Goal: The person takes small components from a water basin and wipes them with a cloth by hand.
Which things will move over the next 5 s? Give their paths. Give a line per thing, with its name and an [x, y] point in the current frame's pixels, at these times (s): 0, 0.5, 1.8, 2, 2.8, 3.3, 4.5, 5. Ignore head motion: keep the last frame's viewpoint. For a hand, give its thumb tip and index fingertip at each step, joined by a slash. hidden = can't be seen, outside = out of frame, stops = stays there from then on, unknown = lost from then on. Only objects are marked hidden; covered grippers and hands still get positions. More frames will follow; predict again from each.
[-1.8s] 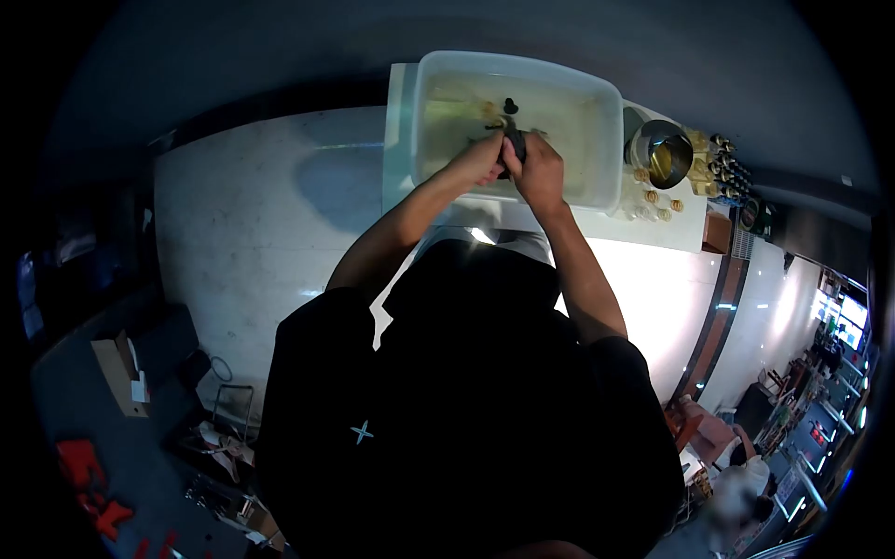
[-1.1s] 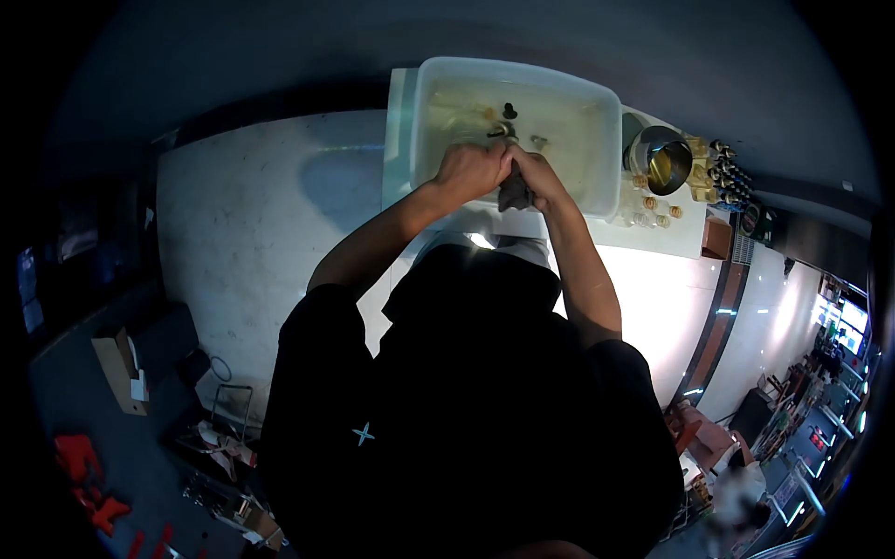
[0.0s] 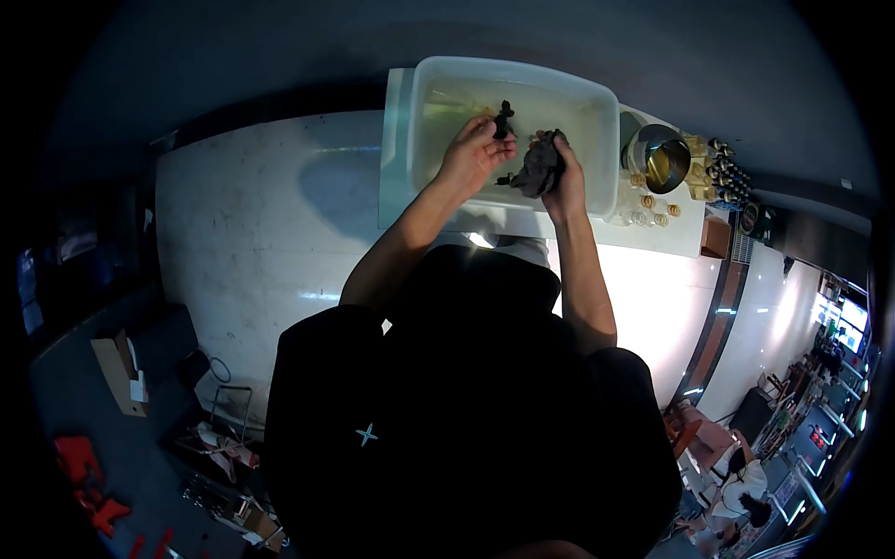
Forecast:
dark gray cloth: [540, 165] [540, 171] [566, 159] [552, 149] [510, 136] [513, 158] [520, 157] [523, 169]
small black plastic component: [501, 126] hidden hidden hidden hidden [494, 132] hidden [502, 154]
left hand: [490, 123]/[495, 121] [505, 166]/[506, 159] [524, 180]/[525, 177] [526, 165]/[524, 164] [481, 142]/[491, 143] [488, 136]/[491, 131] [503, 147]/[494, 144] [503, 159]/[503, 154]
right hand: [559, 138]/[539, 134] [545, 168]/[543, 157] [574, 146]/[574, 144] [544, 152]/[553, 139] [504, 137]/[501, 133] [525, 149]/[537, 141] [502, 165]/[526, 141] [511, 171]/[521, 156]

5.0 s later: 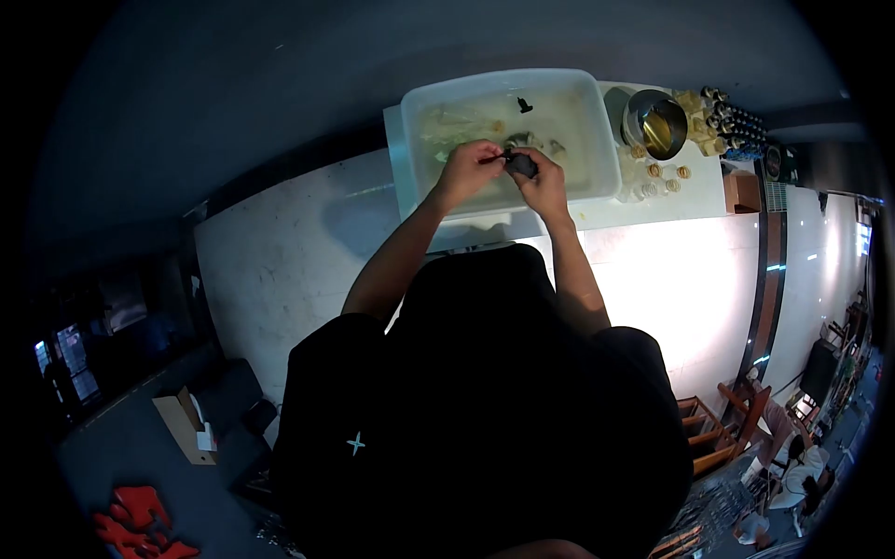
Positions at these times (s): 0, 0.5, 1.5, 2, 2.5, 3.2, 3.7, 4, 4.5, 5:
dark gray cloth: [522, 165] [518, 170] [500, 173] [507, 172] [506, 156] [506, 173] [505, 154] [499, 155] [500, 158] [494, 163]
small black plastic component: [501, 157] hidden hidden hidden hidden hidden hidden hidden [481, 164] hidden
left hand: [502, 161]/[502, 157] [498, 162]/[493, 159] [491, 165]/[492, 180] [496, 171]/[488, 170] [490, 152]/[489, 162] [494, 164]/[483, 162] [485, 164]/[483, 172] [478, 164]/[475, 172] stops
right hand: [512, 169]/[517, 154] [505, 174]/[508, 160] [494, 174]/[501, 159] [509, 151]/[499, 161] [493, 154]/[500, 148] [494, 151]/[492, 160] [490, 154]/[505, 137] [483, 157]/[497, 144] [489, 153]/[495, 147] [484, 159]/[491, 152]

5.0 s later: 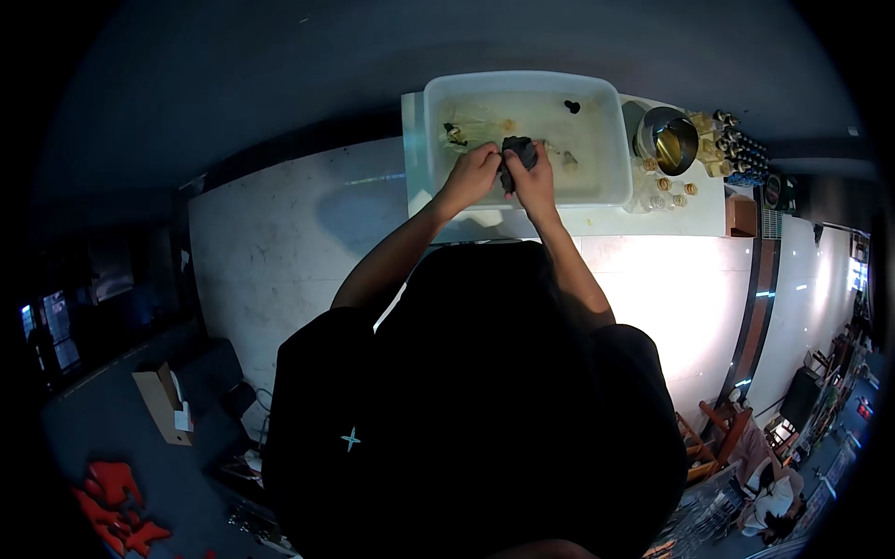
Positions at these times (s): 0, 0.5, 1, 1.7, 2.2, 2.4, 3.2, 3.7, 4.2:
right hand: [508, 152]/[514, 147] [505, 160]/[519, 143] [507, 156]/[523, 144] [516, 149]/[526, 145] [509, 142]/[523, 130] [508, 145]/[524, 133] [508, 153]/[508, 159] [512, 148]/[516, 147] [504, 161]/[517, 145]

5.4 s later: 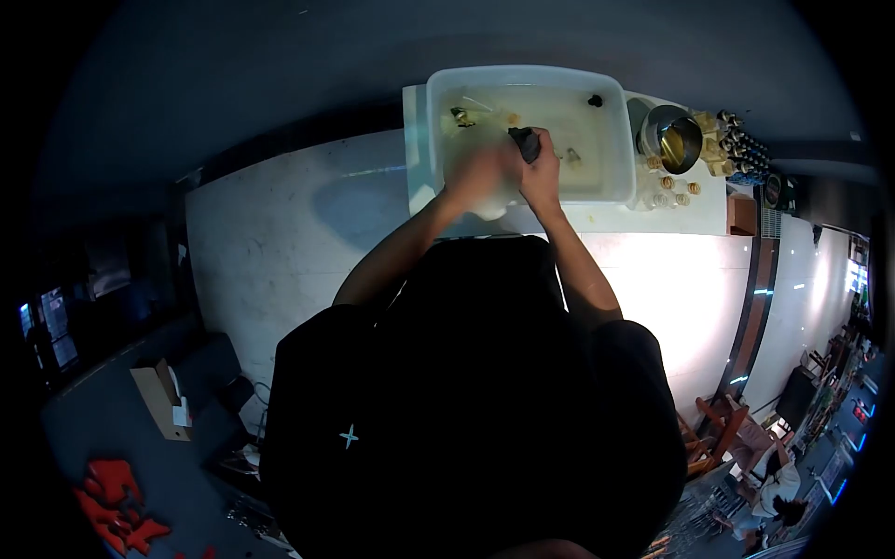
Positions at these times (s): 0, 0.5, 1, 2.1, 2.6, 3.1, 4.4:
dark gray cloth: [526, 144] [528, 147] [529, 160] [553, 167] [561, 190] [556, 177] [569, 207]
small black plastic component: hidden hidden hidden [523, 151] [535, 154] [535, 154] [532, 168]
left hand: [506, 156]/[498, 162] [512, 160]/[508, 165] [514, 157]/[503, 159] [516, 135]/[524, 139] [528, 140]/[535, 142] [529, 140]/[536, 143] [528, 152]/[539, 163]
right hand: [510, 144]/[522, 135] [511, 144]/[529, 132] [529, 141]/[519, 148] [564, 146]/[545, 152] [551, 166]/[550, 162] [548, 166]/[550, 162] [571, 182]/[567, 171]

